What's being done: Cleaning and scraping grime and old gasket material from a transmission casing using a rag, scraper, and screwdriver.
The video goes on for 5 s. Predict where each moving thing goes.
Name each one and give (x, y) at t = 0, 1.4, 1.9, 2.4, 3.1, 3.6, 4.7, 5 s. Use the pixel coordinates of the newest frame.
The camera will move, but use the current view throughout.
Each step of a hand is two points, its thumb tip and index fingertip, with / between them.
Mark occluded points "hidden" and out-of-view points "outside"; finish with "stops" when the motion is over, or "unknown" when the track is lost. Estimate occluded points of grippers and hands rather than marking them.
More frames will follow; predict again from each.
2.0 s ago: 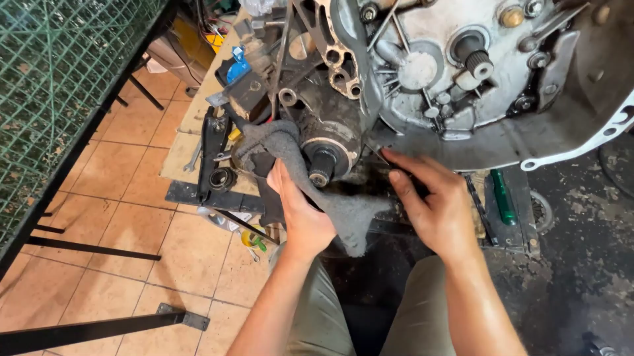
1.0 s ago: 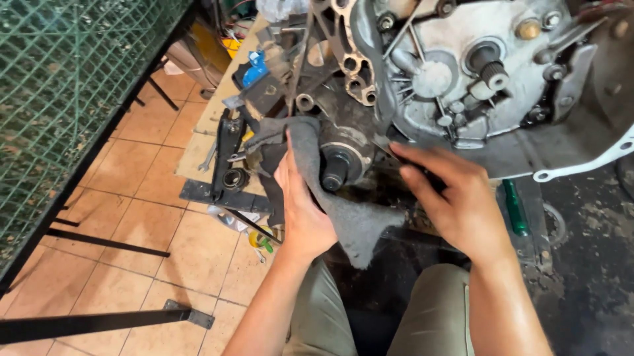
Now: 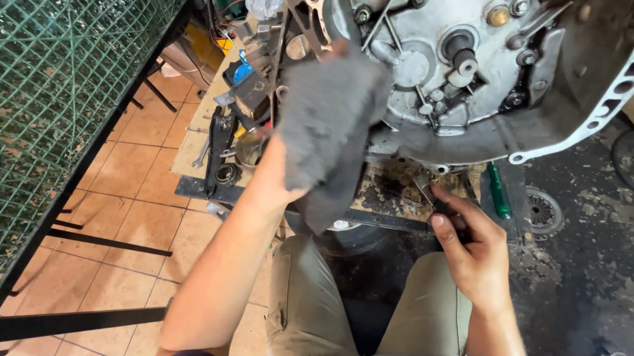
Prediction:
grey rag: (329, 133) (204, 238) (271, 130) (323, 156) (337, 134) (307, 119) (330, 161) (289, 125)
black-handled scraper: (440, 205) (456, 247) (462, 247) (459, 256) (464, 260) (460, 257) (438, 205) (438, 205)
black wire brush: (469, 186) (469, 186) (469, 186) (469, 186) (469, 186) (469, 186) (467, 201) (478, 197)
left hand: (312, 82)/(356, 39) (253, 236)/(326, 245) (270, 159)/(264, 135) (339, 159)/(335, 130) (338, 130)/(329, 105) (356, 162)/(366, 144) (314, 131)/(322, 121) unknown
right hand: (436, 218)/(437, 191) (458, 257)/(456, 242) (463, 262)/(465, 237) (455, 270)/(461, 249) (457, 275)/(462, 255) (454, 273)/(458, 249) (480, 213)/(477, 193) (480, 208)/(490, 186)

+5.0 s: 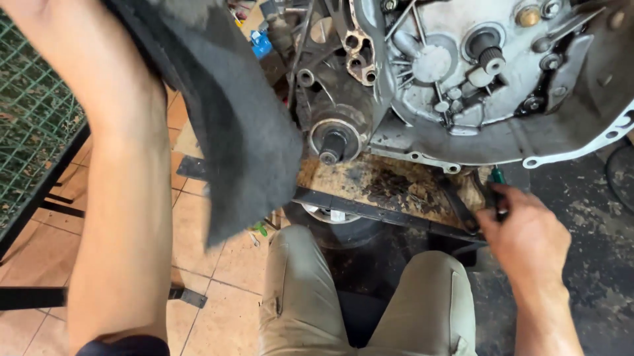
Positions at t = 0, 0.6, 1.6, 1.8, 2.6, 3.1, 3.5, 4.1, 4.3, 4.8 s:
grey rag: (303, 110) (256, 68) (256, 85) stops
black wire brush: (490, 198) (480, 207) (396, 109) (396, 109) (447, 173) (399, 241) (404, 240) (377, 94) (394, 101) (369, 96)
translucent plastic solvent cup: (265, 138) (265, 138) (265, 145) (266, 150) (312, 234) (387, 236) (386, 229) (354, 220) (345, 226) (342, 235)
right hand: (484, 210)/(495, 190) (491, 230)/(499, 210) (416, 127)/(402, 111) (416, 119)/(403, 104) (459, 198)/(459, 172) (469, 274)/(422, 250) (447, 272)/(415, 242) (407, 125)/(396, 100) (422, 127)/(409, 105) (404, 120)/(388, 99)

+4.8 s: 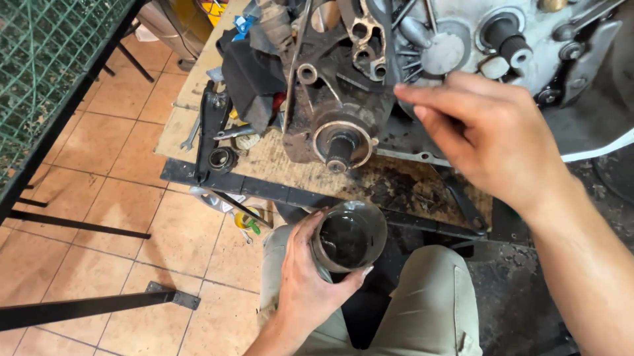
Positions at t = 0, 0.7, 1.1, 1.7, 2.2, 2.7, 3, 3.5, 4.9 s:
black wire brush: (388, 91) (389, 102) (405, 113) (392, 99) (378, 109) (366, 107) (398, 124) (398, 116) (377, 86)
translucent plastic solvent cup: (349, 237) (353, 242) (350, 244) (350, 246) (351, 249) (351, 250) stops
left hand: (366, 269)/(318, 212) (369, 273)/(325, 216) (368, 274)/(323, 219) (367, 280)/(322, 224) (368, 282)/(322, 226) stops
right hand: (422, 115)/(405, 92) (421, 125)/(405, 101) (440, 140)/(425, 114) (423, 134)/(410, 108) (414, 142)/(398, 117) (402, 141)/(384, 113) (432, 150)/(418, 123) (432, 143)/(416, 115) (399, 111)/(389, 88)

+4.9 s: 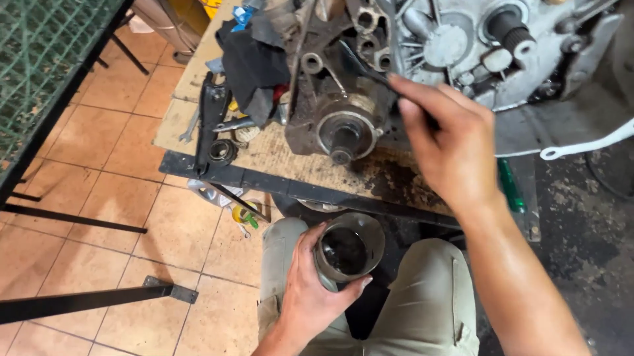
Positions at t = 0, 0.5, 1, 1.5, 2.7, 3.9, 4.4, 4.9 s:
black wire brush: (381, 79) (408, 126) (406, 128) (410, 150) (392, 157) (412, 135) (405, 117) (408, 136)
translucent plastic solvent cup: (349, 248) (348, 250) (350, 253) (345, 256) (322, 255) (331, 251) stops
left hand: (366, 279)/(322, 225) (366, 283)/(322, 228) (367, 285)/(324, 229) (363, 285)/(316, 233) (344, 280)/(296, 233) (352, 279)/(307, 231) (352, 278)/(307, 230) (355, 282)/(308, 231)
right hand: (403, 104)/(394, 81) (438, 150)/(431, 127) (429, 156)/(423, 132) (416, 182)/(415, 165) (390, 189)/(396, 172) (429, 163)/(422, 144) (424, 149)/(416, 129) (434, 164)/(424, 138)

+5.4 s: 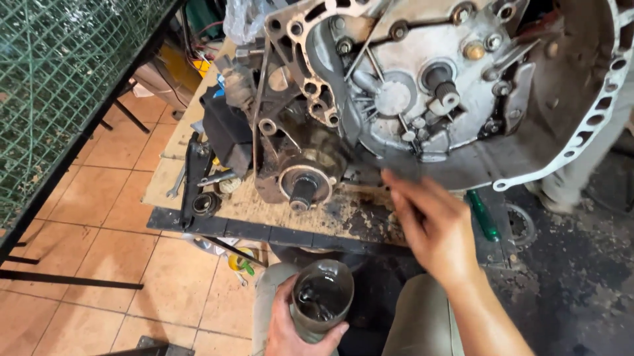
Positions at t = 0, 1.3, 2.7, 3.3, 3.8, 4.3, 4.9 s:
black wire brush: (376, 170) (367, 144) (349, 112) (351, 91) (344, 75) (392, 165) (337, 277)
translucent plastic solvent cup: (322, 296) (328, 295) (318, 297) (317, 290) (321, 293) (308, 287) (314, 288)
left hand: (344, 328)/(296, 276) (349, 327)/(299, 276) (339, 331)/(289, 281) (339, 322)/(289, 269) (343, 330)/(289, 273) (334, 323)/(274, 266) (332, 300)/(279, 267)
right hand: (394, 194)/(384, 174) (378, 169)/(376, 149) (382, 129)/(365, 119) (387, 101)/(363, 87) (368, 90)/(353, 79) (413, 185)/(396, 159) (364, 291)/(365, 284)

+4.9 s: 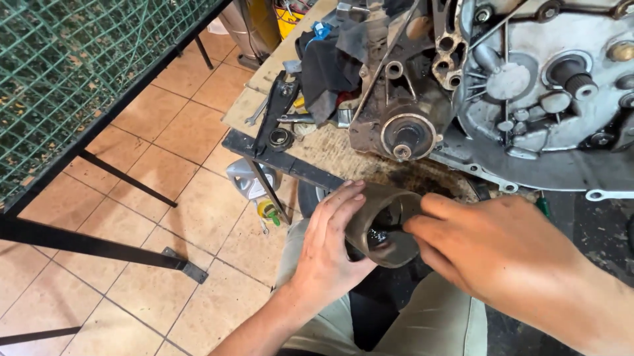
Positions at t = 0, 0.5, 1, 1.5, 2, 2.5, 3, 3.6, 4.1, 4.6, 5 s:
black wire brush: (398, 227) (419, 225) (416, 231) (422, 231) (479, 93) (476, 80) (476, 69) (464, 42) (460, 63) (469, 62) (461, 75)
translucent plastic solvent cup: (384, 225) (379, 216) (384, 217) (385, 214) (385, 236) (386, 245) (389, 251) (388, 251) (387, 251) (388, 249) (383, 246)
left hand: (393, 243)/(361, 196) (385, 244)/(351, 189) (385, 246)/(353, 190) (392, 245)/(359, 187) (393, 265)/(362, 207) (397, 277)/(366, 218) (397, 284)/(372, 223) (396, 282)/(373, 223) (395, 282)/(372, 224) (396, 280)/(371, 221) (394, 279)/(365, 218)
right hand: (423, 246)/(424, 241) (445, 254)/(420, 225) (449, 257)/(426, 224) (464, 250)/(440, 224) (517, 109)/(498, 92) (515, 91)/(495, 76) (511, 77)/(494, 70) (470, 62)/(483, 57) (472, 80)/(469, 70) (476, 83)/(477, 76) (471, 97)/(478, 89)

